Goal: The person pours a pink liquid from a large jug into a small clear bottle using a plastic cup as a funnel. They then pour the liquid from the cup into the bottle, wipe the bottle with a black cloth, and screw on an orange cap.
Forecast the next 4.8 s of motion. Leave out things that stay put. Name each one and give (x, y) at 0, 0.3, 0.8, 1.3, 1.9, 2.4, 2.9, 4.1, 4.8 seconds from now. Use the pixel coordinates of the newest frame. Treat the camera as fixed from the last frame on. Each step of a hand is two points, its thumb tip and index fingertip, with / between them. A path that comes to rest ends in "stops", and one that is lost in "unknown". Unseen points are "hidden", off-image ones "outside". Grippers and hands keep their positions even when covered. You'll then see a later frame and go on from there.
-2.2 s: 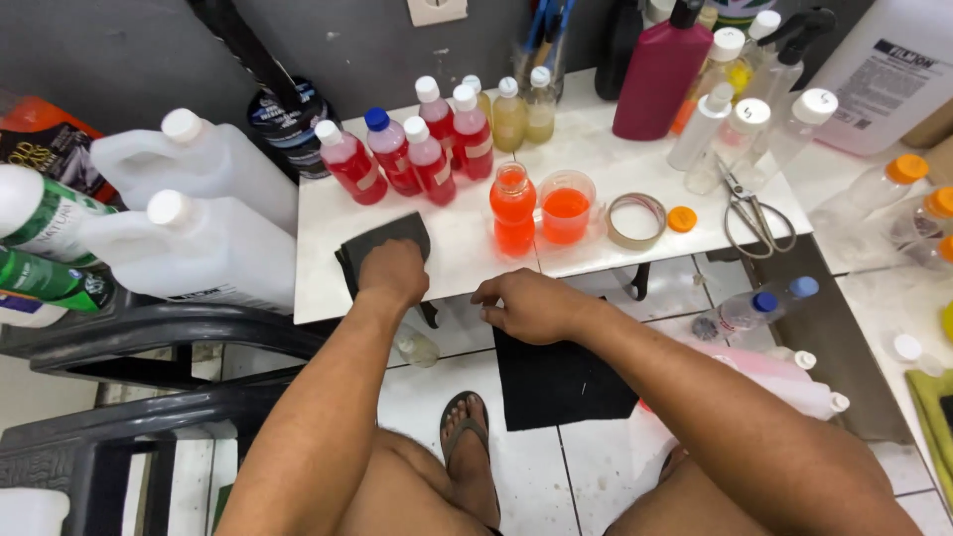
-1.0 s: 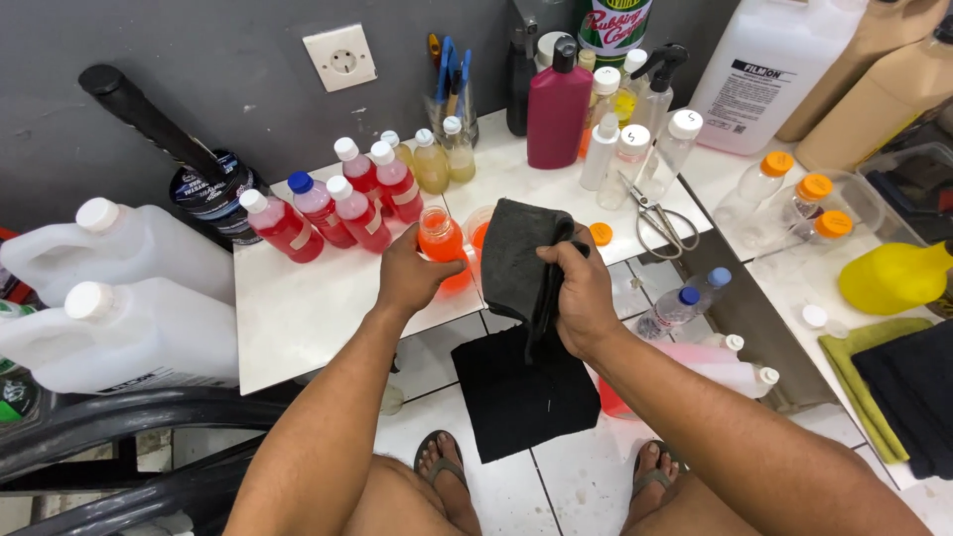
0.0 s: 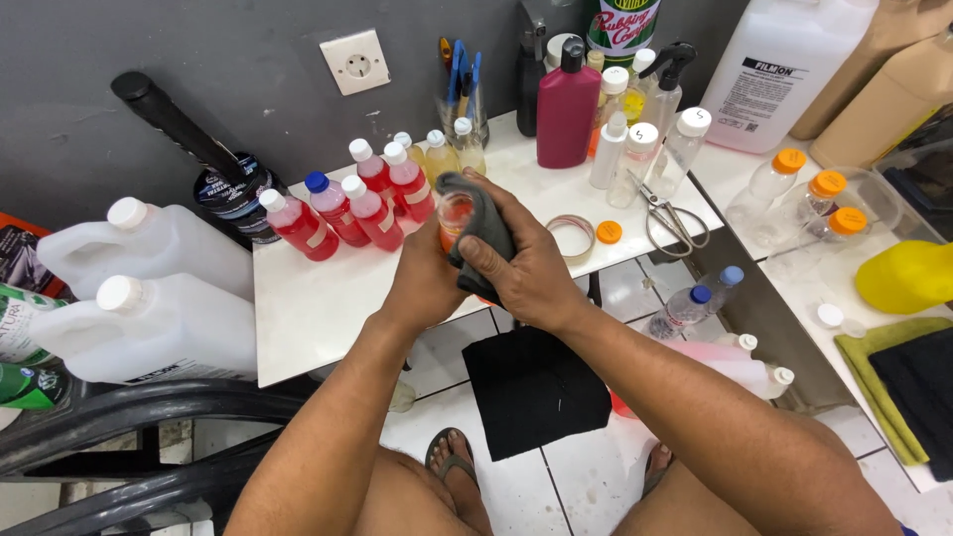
clear bottle of orange liquid: (459, 235) (476, 251) (494, 259) (469, 215) (414, 201) (378, 193) (398, 193) (553, 270) (552, 307)
dark grey folded cloth: (481, 231) (493, 247) (519, 223) (496, 233) (469, 298) (421, 294) (384, 297) stops
orange bottle cap: (608, 232) (608, 232) (608, 232) (608, 232) (608, 232) (608, 232) (608, 232) (601, 192) (572, 277)
left hand: (495, 253)/(481, 229) (521, 281)/(488, 245) (539, 302)/(506, 224) (472, 223)/(475, 172) (386, 199)/(413, 158) (351, 184)/(386, 166) (374, 174)/(405, 161) (581, 307)/(575, 258) (561, 348)/(586, 309)
right hand: (456, 238)/(464, 176) (476, 218)/(460, 196) (537, 170)/(493, 191) (492, 242)/(500, 178) (458, 283)/(465, 268) (371, 322)/(370, 321) (405, 347)/(418, 348) (612, 205)/(595, 177) (614, 286)/(544, 268)

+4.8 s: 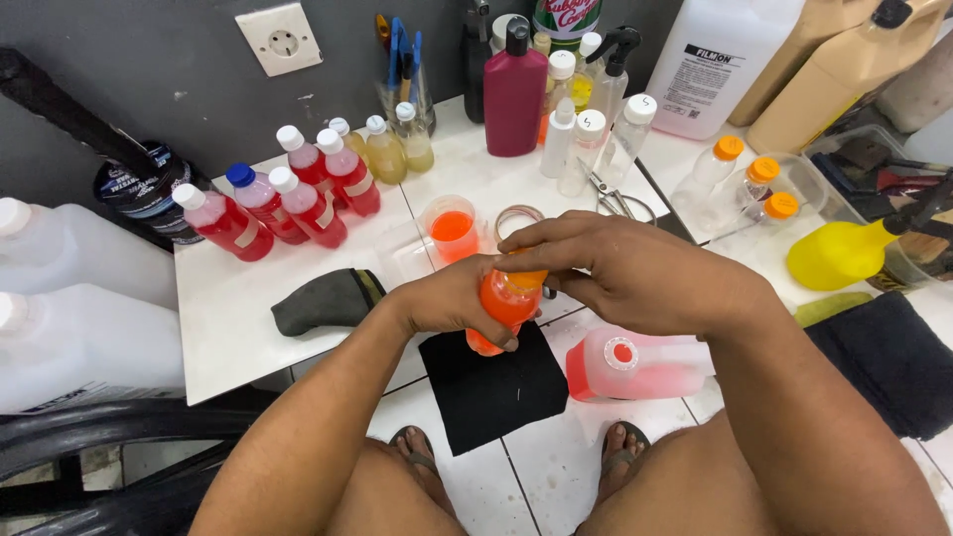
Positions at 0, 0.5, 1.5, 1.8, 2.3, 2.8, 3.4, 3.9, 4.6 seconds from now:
clear bottle of orange liquid: (503, 305) (493, 299) (494, 319) (489, 296) (480, 303) (476, 300) (489, 277) (436, 241) (280, 213)
dark grey folded cloth: (328, 302) (328, 302) (328, 302) (328, 302) (328, 302) (328, 302) (328, 302) (328, 302) (303, 313)
orange bottle cap: (523, 274) (515, 265) (507, 276) (504, 249) (485, 251) (493, 244) (501, 224) (437, 185) (232, 146)
left hand: (515, 347)/(540, 304) (507, 337)/(523, 295) (494, 378)/(529, 327) (508, 344)/(525, 286) (493, 356)/(519, 298) (490, 344)/(514, 295) (518, 309)/(525, 255) (475, 264)/(466, 218) (180, 183)/(299, 175)
right hand: (566, 282)/(493, 266) (528, 280)/(492, 246) (477, 308)/(437, 261) (466, 256)/(470, 262) (461, 287)/(439, 263) (458, 276)/(442, 251) (452, 252)/(459, 231) (504, 174)/(481, 175) (334, 321)/(329, 314)

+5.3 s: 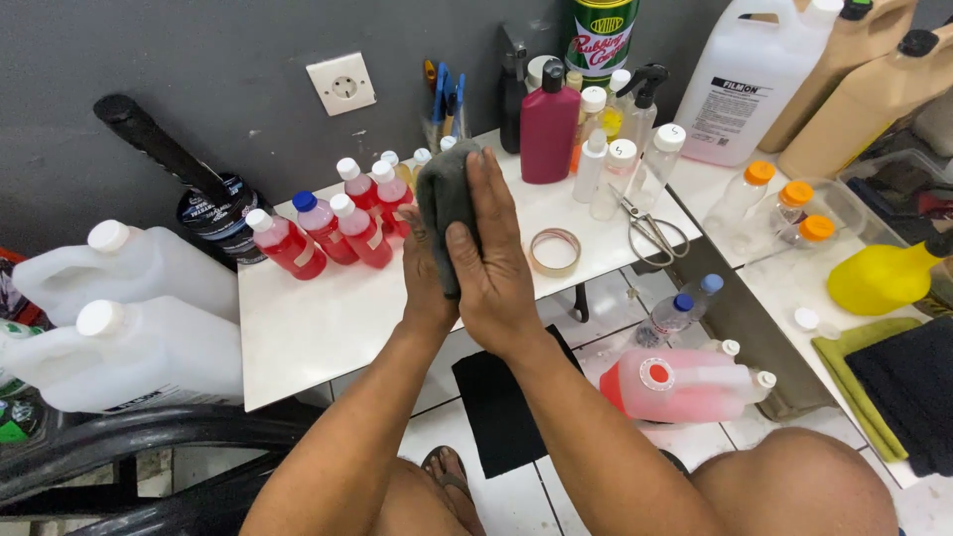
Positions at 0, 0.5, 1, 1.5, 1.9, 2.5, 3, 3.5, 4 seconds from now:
clear bottle of orange liquid: (392, 231) (426, 228) (433, 255) (408, 227) (435, 220) (464, 252) (409, 214) (408, 234) (346, 218)
dark grey folded cloth: (445, 205) (443, 201) (421, 197) (453, 280) (485, 264) (486, 213) (468, 240) (445, 232) (414, 321)
orange bottle cap: (374, 169) (418, 163) (399, 164) (379, 165) (402, 159) (441, 192) (368, 174) (364, 184) (287, 174)
left hand: (404, 202)/(481, 200) (389, 204)/(459, 195) (360, 203)/(417, 183) (326, 184)/(403, 172) (352, 194)/(435, 192) (403, 210)/(459, 191) (344, 195)/(385, 172) (345, 203)/(395, 184) (281, 195)/(320, 185)
right hand: (460, 222)/(474, 157) (436, 252)/(431, 195) (446, 200)/(438, 132) (459, 276)/(455, 234) (469, 256)/(471, 241) (488, 182)/(455, 194) (449, 271)/(461, 218) (453, 203)/(413, 212) (451, 298)/(431, 315)

